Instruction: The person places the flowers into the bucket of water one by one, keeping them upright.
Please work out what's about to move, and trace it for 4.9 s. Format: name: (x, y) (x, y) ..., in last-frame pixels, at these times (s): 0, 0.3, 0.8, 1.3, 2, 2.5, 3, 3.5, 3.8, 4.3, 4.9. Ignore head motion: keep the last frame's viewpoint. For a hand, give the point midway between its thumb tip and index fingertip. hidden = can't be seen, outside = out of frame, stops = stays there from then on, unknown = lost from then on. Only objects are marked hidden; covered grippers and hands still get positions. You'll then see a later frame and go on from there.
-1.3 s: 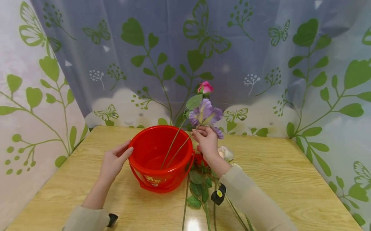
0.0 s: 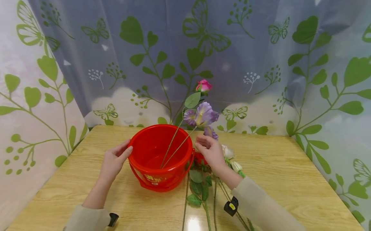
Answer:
right hand: (195, 139) (202, 145) (216, 151) (228, 156) (240, 165) (246, 175) (250, 182) (252, 186) (254, 190) (257, 197) (259, 206)

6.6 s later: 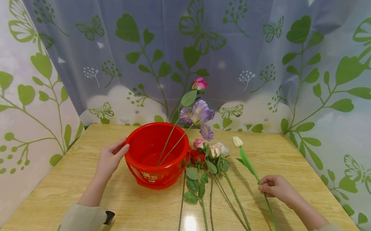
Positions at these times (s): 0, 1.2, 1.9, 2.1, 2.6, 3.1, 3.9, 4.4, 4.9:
white tulip: (257, 179) (252, 157) (242, 143) (235, 140) (222, 129) (213, 113) (202, 97) (189, 110) (177, 122)
right hand: (255, 183) (247, 158) (235, 146) (228, 143) (217, 133) (209, 117) (197, 102) (185, 119) (175, 131)

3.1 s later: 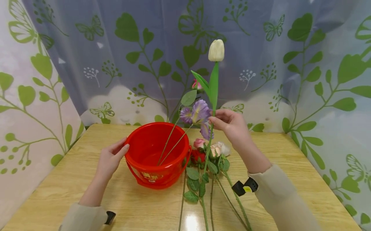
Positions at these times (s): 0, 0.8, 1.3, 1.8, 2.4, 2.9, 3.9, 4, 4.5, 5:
white tulip: (213, 113) (201, 97) (189, 110) (177, 122) (168, 130) (161, 132) stops
right hand: (209, 117) (197, 102) (185, 119) (175, 131) (169, 140) (167, 142) (167, 142) (166, 142) (173, 141) (190, 148)

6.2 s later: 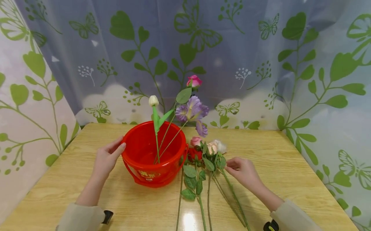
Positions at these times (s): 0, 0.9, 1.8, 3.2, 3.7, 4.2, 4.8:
light pink rose: (214, 178) (214, 178) (215, 178) (217, 177) (220, 172) (224, 163) (227, 153)
peach rose: (209, 176) (209, 176) (209, 176) (211, 174) (213, 171) (217, 169) (222, 166)
right hand: (223, 163) (218, 179) (217, 182) (218, 179) (220, 177) (223, 168) (227, 157)

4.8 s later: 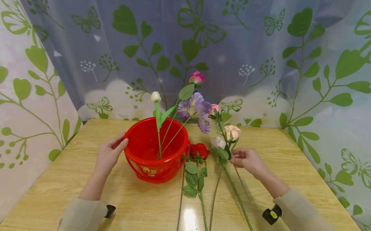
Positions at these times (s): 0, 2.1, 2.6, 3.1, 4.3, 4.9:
light pink rose: (229, 151) (233, 140) (240, 131) (245, 119) (231, 112) (221, 86)
peach rose: (224, 164) (225, 160) (228, 155) (242, 164) stops
right hand: (229, 154) (233, 143) (240, 135) (246, 127) (229, 123) (213, 110)

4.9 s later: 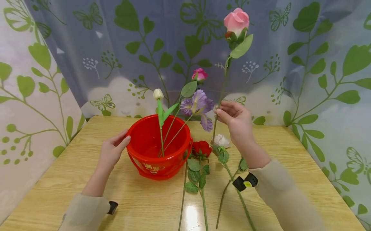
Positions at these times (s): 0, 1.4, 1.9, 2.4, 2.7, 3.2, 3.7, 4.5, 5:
light pink rose: (224, 83) (178, 100) (162, 111) (154, 116) (154, 117) (150, 122) stops
right hand: (216, 108) (170, 120) (163, 136) (160, 140) (161, 141) (161, 137) (167, 136) (203, 143) (217, 151)

